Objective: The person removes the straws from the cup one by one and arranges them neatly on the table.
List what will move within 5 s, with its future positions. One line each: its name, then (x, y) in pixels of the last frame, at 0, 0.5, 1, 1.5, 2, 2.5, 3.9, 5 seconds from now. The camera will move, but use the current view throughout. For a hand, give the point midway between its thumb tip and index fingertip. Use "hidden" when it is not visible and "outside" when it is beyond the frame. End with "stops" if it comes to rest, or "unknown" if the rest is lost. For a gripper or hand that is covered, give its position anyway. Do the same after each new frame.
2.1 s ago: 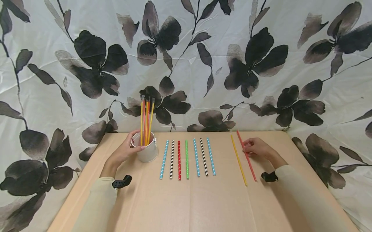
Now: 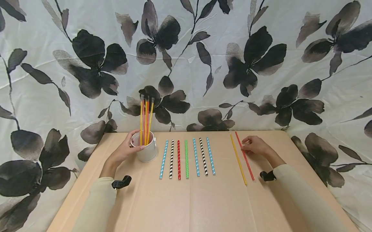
yellow wrapped straw: (151, 121) (151, 121) (151, 121) (151, 121) (151, 121) (151, 121) (150, 121) (160, 114)
right hand: (242, 146) (238, 139) (223, 134) (208, 129) (192, 129) (179, 130) (147, 128) (158, 120)

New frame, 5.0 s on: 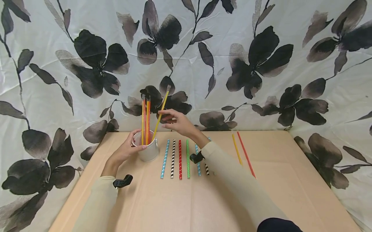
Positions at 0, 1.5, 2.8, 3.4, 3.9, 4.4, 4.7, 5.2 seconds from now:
yellow wrapped straw: (161, 113) (202, 114) (239, 130) (250, 142) (256, 152) (254, 155) (255, 157) (255, 158)
right hand: (160, 120) (200, 114) (235, 123) (248, 132) (252, 141) (251, 144) (251, 147) (251, 147)

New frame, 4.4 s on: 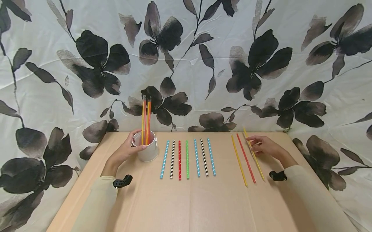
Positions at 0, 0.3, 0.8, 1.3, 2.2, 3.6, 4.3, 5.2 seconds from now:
right hand: (249, 145) (249, 148) (249, 148) (250, 146) (240, 130) (204, 126) (187, 127) (166, 130)

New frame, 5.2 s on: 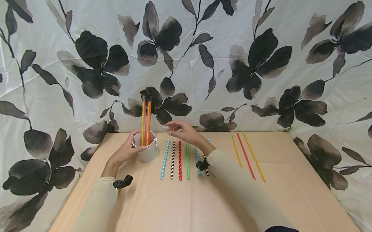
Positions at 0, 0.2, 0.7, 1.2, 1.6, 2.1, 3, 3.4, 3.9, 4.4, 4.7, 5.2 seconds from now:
red wrapped straw: (149, 122) (149, 122) (149, 122) (150, 121) (154, 120) (159, 119) (170, 114) (183, 113) (193, 113) (202, 115) (208, 119) (220, 125)
right hand: (166, 130) (161, 131) (151, 130) (147, 130) (151, 130) (157, 127) (172, 114) (181, 113) (191, 114) (200, 116) (206, 118) (218, 120)

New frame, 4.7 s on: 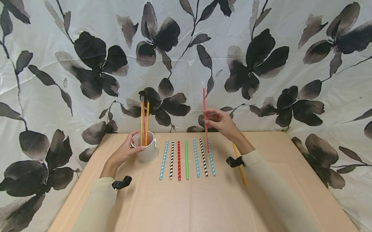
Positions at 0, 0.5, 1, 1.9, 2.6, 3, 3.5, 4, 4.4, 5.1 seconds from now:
red wrapped straw: (206, 119) (217, 125) (232, 131) (257, 145) (261, 154) (259, 155) (259, 155) (259, 161) stops
right hand: (204, 118) (215, 120) (230, 125) (254, 138) (256, 146) (254, 149) (255, 146) (244, 138) (232, 136) (211, 133)

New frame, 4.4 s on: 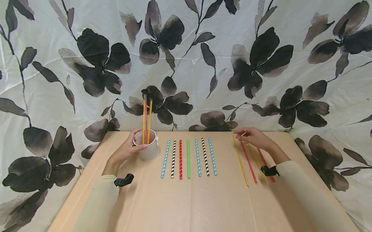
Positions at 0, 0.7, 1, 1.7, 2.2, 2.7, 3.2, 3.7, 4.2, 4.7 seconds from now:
yellow wrapped straw: (150, 121) (150, 121) (150, 121) (150, 121) (150, 121) (150, 121) (150, 121) (150, 123) (156, 119) (163, 113)
right hand: (235, 136) (214, 133) (204, 131) (186, 129) (172, 130) (159, 131) (149, 131) (145, 132) (152, 129) (162, 121)

